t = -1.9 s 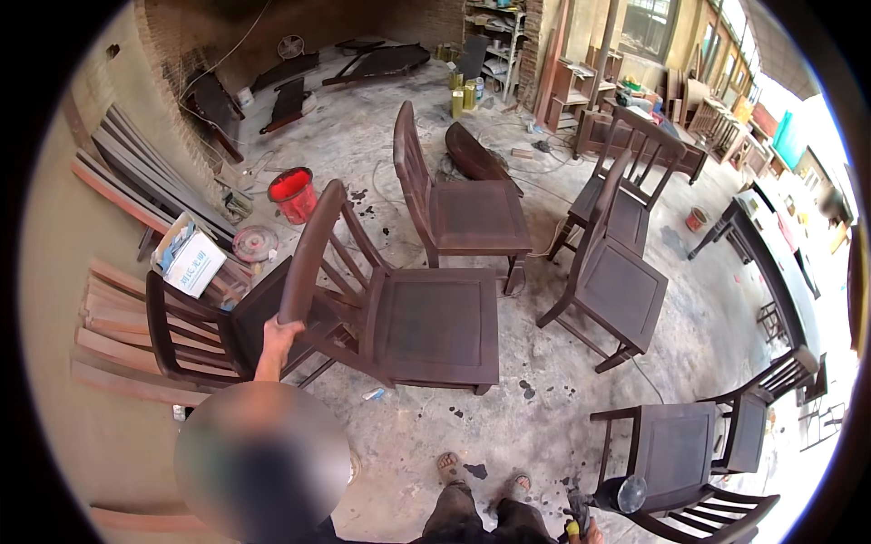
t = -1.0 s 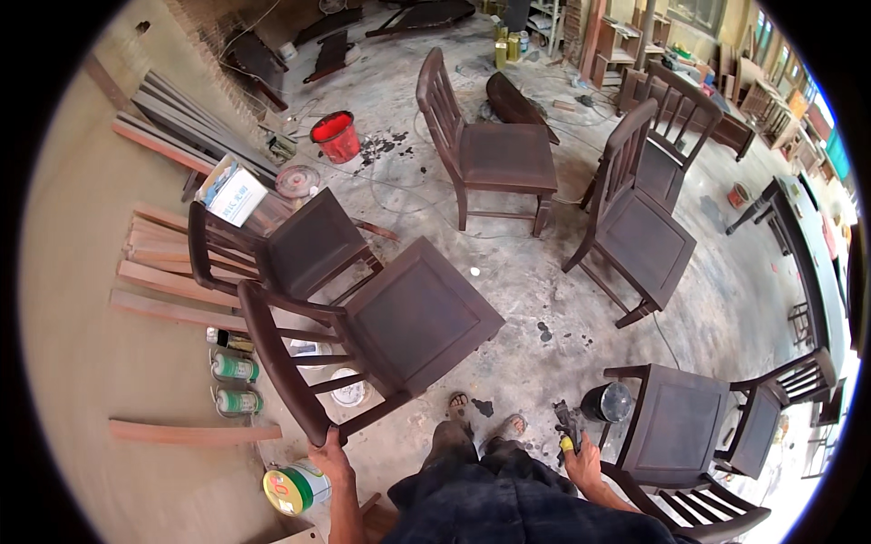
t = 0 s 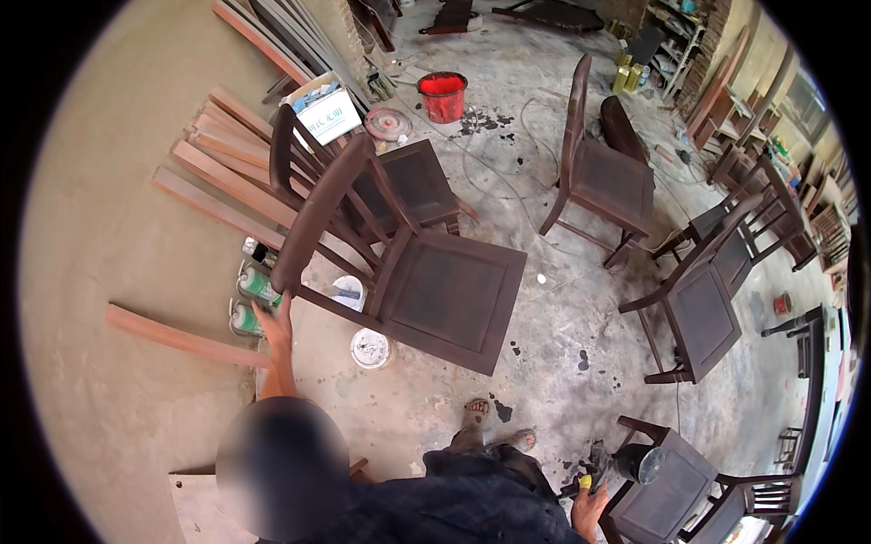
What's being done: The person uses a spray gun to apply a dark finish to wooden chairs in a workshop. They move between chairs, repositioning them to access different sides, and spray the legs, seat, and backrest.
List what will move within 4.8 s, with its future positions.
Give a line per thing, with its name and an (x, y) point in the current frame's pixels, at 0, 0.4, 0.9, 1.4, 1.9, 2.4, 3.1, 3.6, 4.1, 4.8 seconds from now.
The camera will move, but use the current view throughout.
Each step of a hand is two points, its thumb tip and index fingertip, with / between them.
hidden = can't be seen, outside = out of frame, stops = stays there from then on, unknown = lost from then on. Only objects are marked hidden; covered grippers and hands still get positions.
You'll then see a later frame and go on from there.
spray gun with black cup: (612, 466) (602, 445) (580, 432) (542, 428) (558, 430) (574, 461) (585, 510) (588, 496) (629, 417) (615, 298)
white lidded paint bucket: (370, 348) (370, 348) (370, 348) (363, 365) (362, 380) (451, 413) (570, 393) stops
left hand: (289, 298)/(260, 298) (428, 477)/(415, 477) (388, 391)/(392, 400) (372, 363)/(375, 360) (368, 393)/(368, 393) (427, 436)/(418, 425) (533, 401)/(531, 390) (472, 448)/(475, 431) (566, 445)/(577, 427) (605, 331)/(598, 318)
right hand: (582, 486)/(604, 479) (576, 468)/(594, 462) (556, 451)/(561, 449) (523, 442)/(526, 448) (538, 445)/(544, 449) (551, 475)/(557, 475) (564, 514)/(566, 513) (565, 495)/(568, 495) (610, 432)/(612, 432) (610, 314)/(617, 302)

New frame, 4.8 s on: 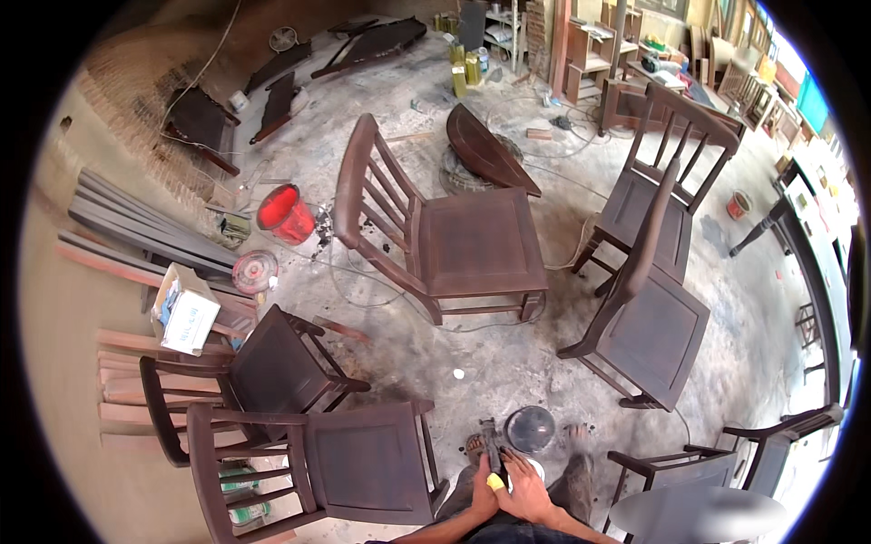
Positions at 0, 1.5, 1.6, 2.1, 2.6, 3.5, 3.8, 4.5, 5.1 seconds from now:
spray gun with black cup: (506, 438) (380, 386) (376, 383) (344, 334) (294, 285) (278, 286) (275, 302) (268, 299) (292, 284)
air hose: (361, 292) (361, 292) (361, 292) (361, 292) (361, 292) (361, 292) (361, 292) (402, 260) (362, 205)
left hand: (509, 474)/(497, 460) (388, 399)/(386, 408) (384, 396)/(382, 405) (352, 350)/(348, 358) (297, 304)/(290, 306) (274, 293)/(270, 292) (273, 298)/(268, 301) (285, 300)/(280, 301) (284, 285)/(282, 287)
right hand: (495, 479)/(504, 455) (559, 374)/(563, 375) (561, 373)/(566, 374) (503, 332)/(509, 335) (357, 185)/(362, 190) (400, 340)/(405, 347) (392, 286)/(399, 293) (394, 265)/(409, 270) (357, 223)/(360, 223)

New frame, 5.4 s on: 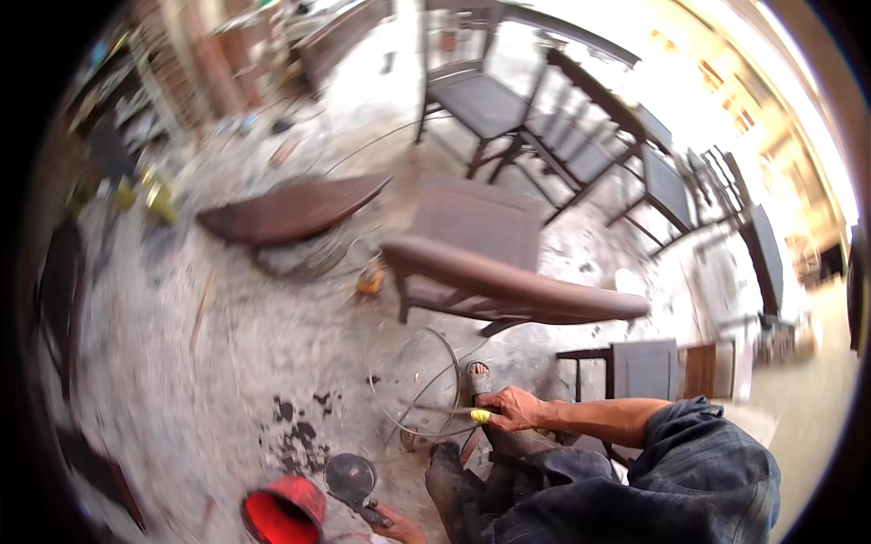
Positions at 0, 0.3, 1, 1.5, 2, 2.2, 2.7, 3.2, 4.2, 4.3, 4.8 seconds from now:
spray gun with black cup: (357, 490) (323, 468) (455, 359) (595, 203) (655, 232) (650, 252) (646, 253) (665, 262) (701, 270) (702, 279) (722, 288)
air hose: (442, 408) (527, 406) (653, 282) (683, 251) (674, 217) (664, 209) (620, 247) (613, 249) (638, 272) (651, 257) (647, 215)
left hand: (374, 504)/(375, 502) (342, 486)/(336, 480) (495, 390)/(506, 413) (620, 229)/(614, 263) (666, 247)/(664, 262) (660, 262)/(659, 274) (656, 260)/(656, 268) (672, 263)/(668, 267) (697, 271)/(691, 273) (699, 280)/(694, 282) (720, 276)/(716, 282)
right hand: (481, 417)/(481, 411) (583, 415)/(579, 406) (688, 261)/(685, 261) (708, 222)/(705, 216) (686, 195)/(685, 189) (681, 198)/(676, 193) (649, 238)/(645, 237) (637, 237)/(637, 241) (658, 235)/(648, 240) (669, 220)/(660, 226) (666, 197)/(659, 198)

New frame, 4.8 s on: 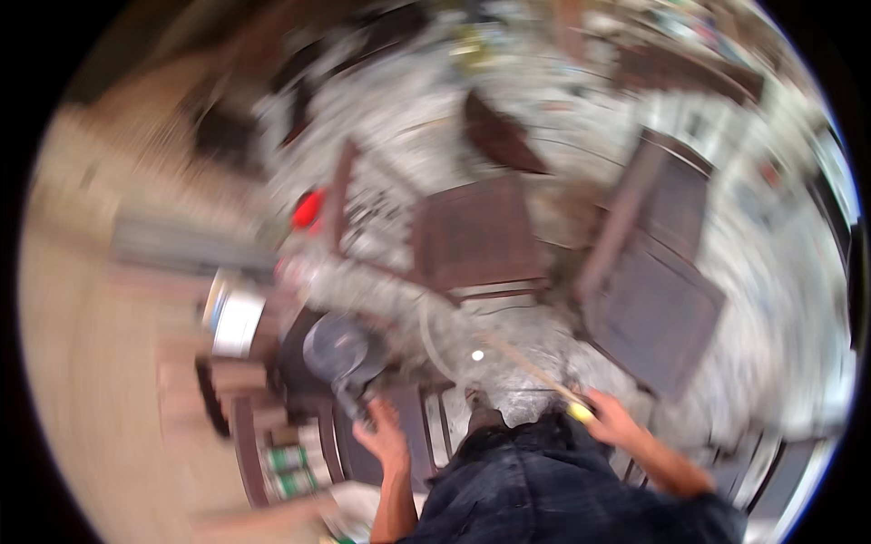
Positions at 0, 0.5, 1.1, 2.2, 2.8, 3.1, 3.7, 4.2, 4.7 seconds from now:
spray gun with black cup: (347, 374) (408, 377) (407, 365) (403, 226) (388, 227) (401, 229) (568, 156) (563, 186) (550, 280)
air hose: (517, 356) (523, 405) (416, 329) (383, 378) (411, 355) (404, 359) (383, 367) (384, 375) (390, 360)
left hand: (371, 394)/(376, 401) (424, 408)/(426, 413) (427, 396)/(426, 402) (434, 269)/(443, 282) (419, 263)/(441, 294) (445, 273)/(465, 307) (584, 232)/(582, 278) (567, 263)/(565, 281) (553, 340)/(526, 334)
right hand: (575, 414)/(575, 403) (614, 400)/(617, 399) (610, 405)/(606, 400) (501, 374)/(489, 348) (485, 374)/(475, 356) (508, 359)/(495, 369) (585, 351)/(572, 344) (580, 349)/(566, 371) (536, 358)/(537, 324)

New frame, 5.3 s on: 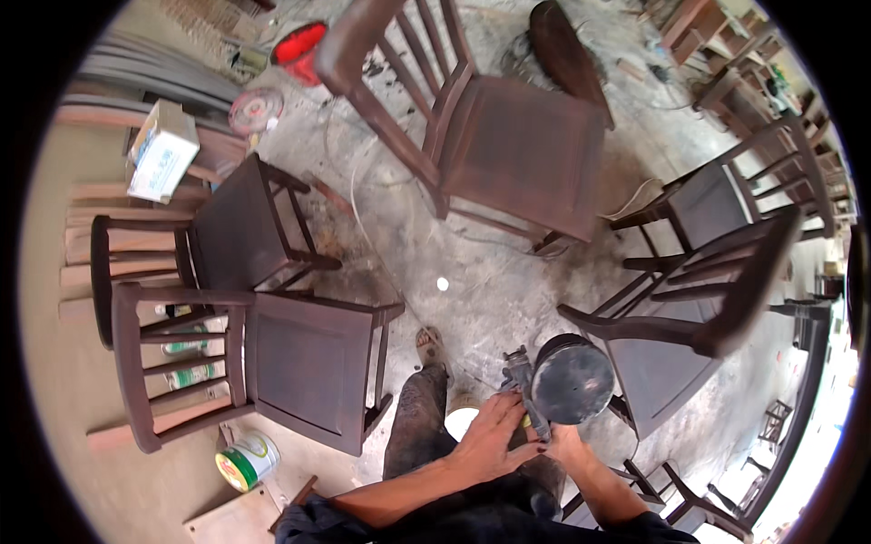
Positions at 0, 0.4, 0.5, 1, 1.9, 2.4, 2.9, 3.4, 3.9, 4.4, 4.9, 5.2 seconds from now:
spray gun with black cup: (542, 385) (554, 331) (563, 322) (558, 307) (576, 319) (564, 312) (546, 376) (545, 411) (549, 409) (547, 411) stops
air hose: (381, 265) (489, 342) (495, 337) (476, 331) (494, 365) (507, 393) (495, 432) (492, 450) stops
reddish-brown wooden chair: (490, 143) (490, 143) (490, 143) (490, 143) (515, 184) (522, 316) (490, 380) stops
left hand: (538, 447)/(533, 397) (475, 343)/(475, 332) (473, 333)/(471, 321) (457, 264)/(450, 250) (416, 149)/(412, 135) (464, 248)/(442, 226) (456, 332)/(437, 316) (449, 329)/(430, 313) (458, 329)/(437, 316) stops
right hand: (522, 434)/(526, 401) (536, 357)/(533, 336) (541, 349)/(544, 329) (540, 332)/(544, 305) (547, 342)/(559, 320) (545, 337)/(551, 316) (519, 397)/(526, 375) (514, 427)/(520, 409) (514, 428)/(521, 407) (518, 428)/(529, 409) (514, 430)/(531, 412) (513, 430)/(530, 416)

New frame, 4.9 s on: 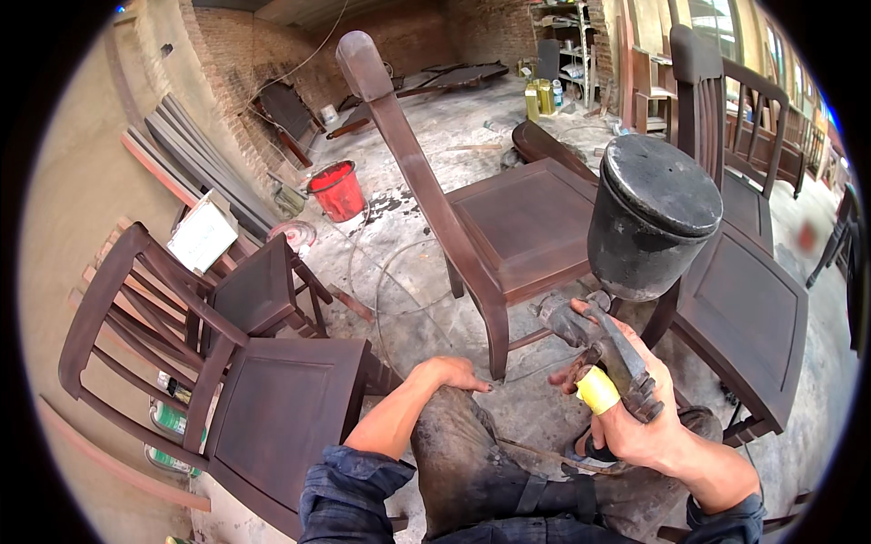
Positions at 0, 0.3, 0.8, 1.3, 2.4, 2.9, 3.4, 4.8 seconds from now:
spray gun with black cup: (623, 296) (622, 283) (618, 311) (618, 300) (623, 204) (610, 169) (604, 316) (588, 335)
air hose: (558, 458) (557, 449) (560, 455) (558, 462) (564, 457) (554, 435) (560, 447) (512, 398)
reddish-brown wooden chair: (490, 226) (490, 226) (490, 226) (490, 226) (490, 226) (490, 226) (490, 226) (523, 223)
left hand: (489, 390)/(464, 390) (490, 392)/(464, 390) (492, 390)/(467, 390) (490, 390)/(466, 392) (493, 389)/(470, 389) (487, 390)/(464, 389) (488, 390)/(465, 391) (449, 199)/(403, 176)
right hand: (585, 393)/(592, 308) (582, 389)/(589, 297) (590, 388)/(585, 324) (581, 382)/(579, 327) (589, 309)/(575, 232) (581, 264)/(565, 232) (587, 384)/(575, 332) (564, 394)/(565, 352)

